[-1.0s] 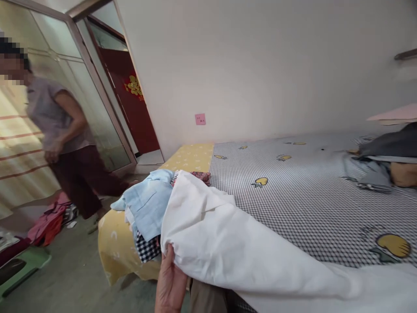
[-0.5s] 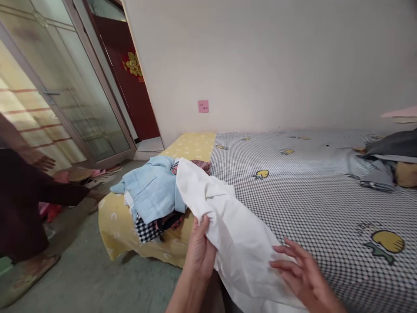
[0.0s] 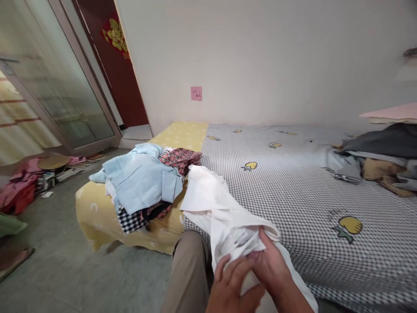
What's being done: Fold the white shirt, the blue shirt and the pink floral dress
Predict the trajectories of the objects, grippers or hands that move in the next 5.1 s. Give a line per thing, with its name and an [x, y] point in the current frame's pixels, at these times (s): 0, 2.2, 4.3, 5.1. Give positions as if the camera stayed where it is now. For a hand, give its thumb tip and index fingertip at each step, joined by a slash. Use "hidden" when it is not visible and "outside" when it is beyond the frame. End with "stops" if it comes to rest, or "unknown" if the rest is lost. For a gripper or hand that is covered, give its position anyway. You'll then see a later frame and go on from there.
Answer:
white shirt: [235, 233] [235, 228] [242, 189] [241, 206]
left hand: [256, 298]/[264, 290] [190, 220]/[195, 212] [213, 144]/[219, 136] [198, 188]/[198, 180]
right hand: [254, 225]/[235, 228] [388, 194]/[368, 197] unknown

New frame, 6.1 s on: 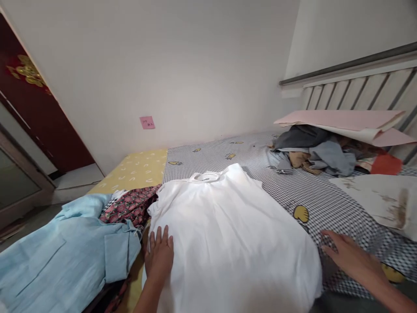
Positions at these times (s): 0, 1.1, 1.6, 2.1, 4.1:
white shirt: [228, 242] [222, 227] [223, 232] [222, 232] [218, 219]

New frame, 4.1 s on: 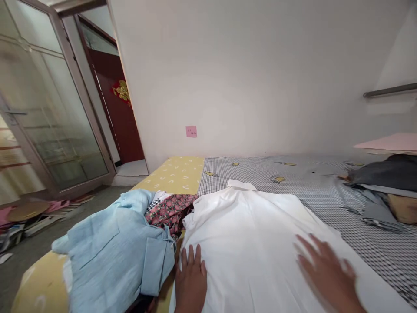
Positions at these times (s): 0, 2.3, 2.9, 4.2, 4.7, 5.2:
white shirt: [264, 256] [277, 253] [305, 299] outside outside outside
left hand: [196, 263]/[198, 247] [228, 174]/[226, 174] [197, 287]/[193, 278] outside outside outside
right hand: [297, 254]/[289, 236] [267, 263]/[261, 249] [267, 263]/[263, 248] outside unknown

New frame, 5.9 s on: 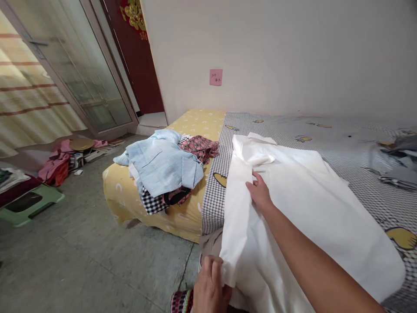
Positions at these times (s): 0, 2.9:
white shirt: [300, 222] [300, 232]
left hand: [218, 284]/[223, 262] [219, 267]/[216, 269]

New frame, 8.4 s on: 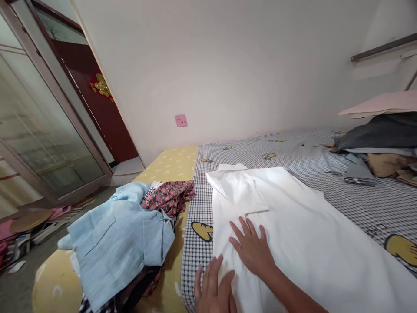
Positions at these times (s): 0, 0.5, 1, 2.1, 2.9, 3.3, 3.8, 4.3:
white shirt: [290, 241] [284, 224] [279, 215] [265, 208] [269, 208] [276, 217] [275, 237] [295, 292]
left hand: [221, 273]/[231, 259] [236, 216]/[229, 207] [231, 199]/[225, 191] [227, 197]/[217, 191] [220, 198]/[215, 191] [221, 196]/[214, 190] [209, 224]/[205, 214] [208, 260]/[202, 240]
right hand: [231, 237]/[231, 222] [233, 240]/[231, 225] [245, 217]/[239, 217] [222, 173]/[224, 170] [237, 203]/[232, 197] [273, 218]/[270, 208] [270, 214]/[268, 204] outside/[279, 312]

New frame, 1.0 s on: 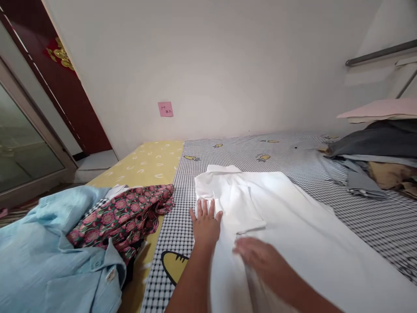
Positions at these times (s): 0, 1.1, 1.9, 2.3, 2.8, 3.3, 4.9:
white shirt: [283, 242] [264, 229] [270, 229] [277, 241] [277, 271] outside [247, 266]
left hand: [220, 212]/[212, 200] [214, 210]/[203, 200] [206, 211]/[200, 200] [207, 209]/[199, 200] [189, 252]/[184, 235] outside/[174, 287] outside
right hand: [239, 246]/[230, 242] [210, 177]/[213, 173] [227, 217]/[221, 209] [272, 241]/[266, 223] [268, 234]/[264, 219] outside unknown

